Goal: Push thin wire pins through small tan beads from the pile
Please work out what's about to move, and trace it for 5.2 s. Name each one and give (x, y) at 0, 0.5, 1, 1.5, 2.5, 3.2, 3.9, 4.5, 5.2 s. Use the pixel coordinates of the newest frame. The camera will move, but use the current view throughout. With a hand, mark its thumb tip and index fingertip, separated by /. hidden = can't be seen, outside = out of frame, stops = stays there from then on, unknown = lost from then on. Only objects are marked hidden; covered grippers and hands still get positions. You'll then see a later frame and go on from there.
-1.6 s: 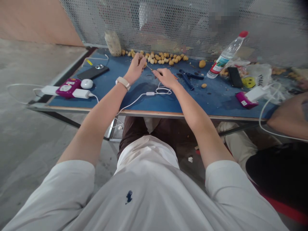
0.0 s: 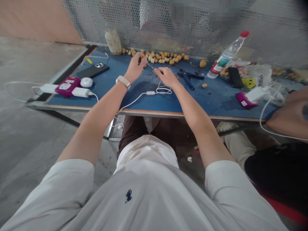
left hand: (149, 56)/(142, 62) (150, 57)/(142, 61) (150, 56)/(143, 61) (153, 59)/(146, 62) (154, 62)/(145, 63) (151, 63)/(144, 61) (152, 65)/(144, 62) stops

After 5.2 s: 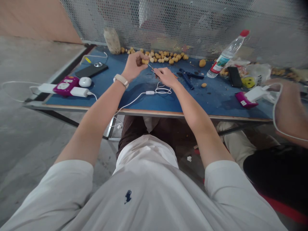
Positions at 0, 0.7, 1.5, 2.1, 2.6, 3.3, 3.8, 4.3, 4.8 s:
black-handled tool with thin metal tip: (155, 71) (155, 71) (157, 70) (159, 70) (158, 72) (158, 74) (164, 78) (173, 69) (172, 70)
left hand: (150, 67)/(143, 62) (152, 62)/(152, 66) (141, 65)/(145, 67) (149, 90)/(150, 90) (148, 85)/(149, 83) (149, 80)/(150, 83) (150, 91)/(149, 93) (150, 91)/(147, 91) (151, 91)/(148, 88)

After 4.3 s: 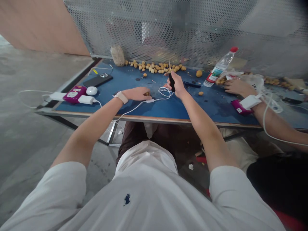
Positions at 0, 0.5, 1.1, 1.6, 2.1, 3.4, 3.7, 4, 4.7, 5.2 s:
black-handled tool with thin metal tip: (171, 80) (171, 80) (165, 84) (161, 83) stops
small tan bead: (145, 75) (145, 75) (149, 72) (152, 71) (155, 69) (154, 70) (154, 70) (152, 71) (155, 70) (155, 70)
left hand: (151, 99)/(148, 99) (151, 98)/(149, 96) (149, 52)/(156, 65) (149, 54)/(158, 62) (153, 56)/(160, 60) (157, 61)/(163, 71) (155, 58)/(162, 64) (153, 60)/(154, 63) (161, 60)/(158, 65) (159, 61)/(157, 67)
right hand: (165, 63)/(161, 77) (170, 66)/(164, 76) (164, 74)/(159, 81) (158, 78)/(156, 85) (158, 76)/(156, 84) (158, 78)/(156, 84) (158, 77)/(156, 84) (157, 78)/(156, 85) stops

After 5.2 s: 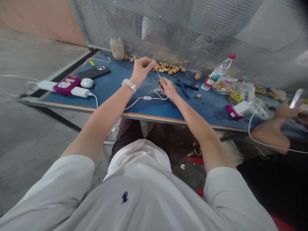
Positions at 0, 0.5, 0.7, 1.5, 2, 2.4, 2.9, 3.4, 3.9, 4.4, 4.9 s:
left hand: (161, 58)/(158, 64) (163, 59)/(160, 62) (163, 58)/(160, 61) (164, 58)/(162, 63) (158, 58)/(156, 65) (161, 58)/(158, 65) (159, 58)/(150, 66) (159, 58)/(153, 71) (158, 60)/(151, 67) stops

